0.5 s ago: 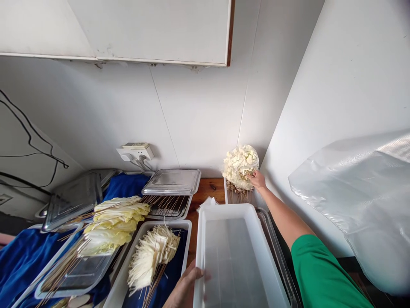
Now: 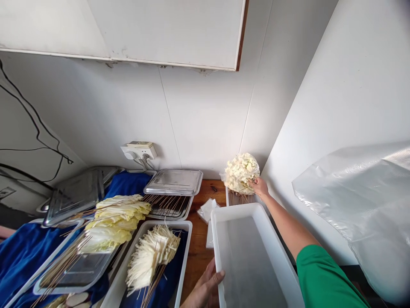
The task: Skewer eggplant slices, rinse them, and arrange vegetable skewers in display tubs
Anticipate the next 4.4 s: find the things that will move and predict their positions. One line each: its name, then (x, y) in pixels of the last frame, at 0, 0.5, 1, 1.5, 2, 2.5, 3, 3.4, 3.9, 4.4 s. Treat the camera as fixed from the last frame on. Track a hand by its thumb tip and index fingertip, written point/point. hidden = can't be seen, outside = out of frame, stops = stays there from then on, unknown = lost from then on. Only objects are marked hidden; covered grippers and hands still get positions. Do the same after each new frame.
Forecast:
white plastic tub: (251, 258) (252, 305) stops
clear bag of cauliflower skewers: (242, 174) (236, 162) (234, 204) (256, 235) (254, 236) (255, 255) (262, 266) (256, 254) (260, 264) (260, 259)
right hand: (248, 182)/(256, 183) (246, 174)/(257, 175) (258, 225)/(279, 229) (266, 266)/(281, 272) (257, 262)/(273, 270) (246, 265)/(257, 266) (276, 286)/(276, 286) (269, 281)/(275, 292) outside (291, 291)/outside

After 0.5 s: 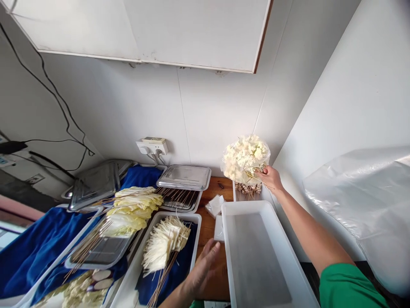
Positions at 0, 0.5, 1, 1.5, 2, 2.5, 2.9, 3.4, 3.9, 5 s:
clear bag of cauliflower skewers: (246, 160) (246, 198) (265, 229) (263, 230) (265, 246) (272, 255) (266, 245) (270, 254) (270, 249) (269, 257)
bunch of cauliflower skewers: hidden hidden hidden hidden hidden hidden hidden hidden (278, 259) (273, 251)
right hand: (256, 172)/(266, 174) (269, 218)/(290, 223) (275, 257)/(289, 264) (267, 253)/(281, 261) (256, 254)/(265, 257) (283, 276)/(283, 276) (277, 271)/(282, 281) (294, 301)/(293, 297) (298, 280)/(297, 303) (265, 272)/(277, 286)

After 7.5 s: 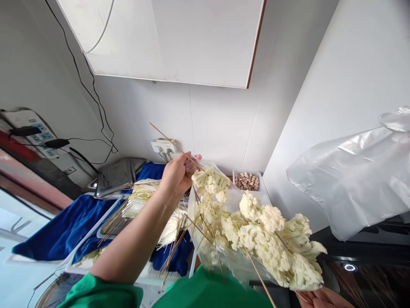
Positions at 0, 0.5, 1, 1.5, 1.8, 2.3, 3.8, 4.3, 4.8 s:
clear bag of cauliflower skewers: (210, 214) (207, 204) (208, 207) (204, 210) (204, 207) (204, 209) (204, 213) (195, 211) (198, 218)
bunch of cauliflower skewers: hidden hidden (294, 211) (259, 209) (247, 210) (247, 214) (241, 218) stops
left hand: (191, 153)/(190, 155) (197, 152)/(192, 154) (199, 159)/(192, 162) (194, 159)/(186, 162) (191, 159)/(183, 161) (192, 158)/(185, 161) (186, 161)/(182, 162) (180, 163)/(174, 164) (180, 167)/(174, 167)

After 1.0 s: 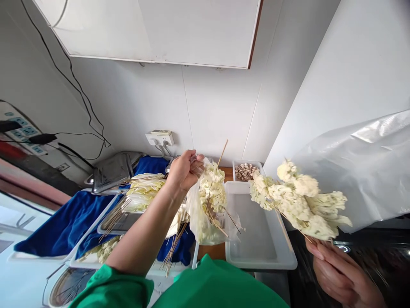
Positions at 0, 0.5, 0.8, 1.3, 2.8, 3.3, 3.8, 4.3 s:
clear bag of cauliflower skewers: (208, 204) (203, 207) (204, 204) (204, 206) (204, 210) (195, 209) (197, 215) (195, 213)
bunch of cauliflower skewers: (299, 204) (261, 202) (249, 203) (248, 206) (242, 210) (241, 211) (241, 208) (241, 206)
left hand: (197, 152)/(189, 156) (190, 153)/(182, 156) (187, 153)/(178, 155) (189, 152)/(180, 155) (182, 155)/(177, 157) (175, 158)/(168, 159) (176, 162)/(168, 163) (179, 162)/(169, 163)
right hand: (311, 243)/(307, 252) (269, 225)/(271, 232) (257, 221)/(263, 230) (256, 219)/(255, 231) (247, 216)/(248, 220) (241, 233)/(244, 239) unknown

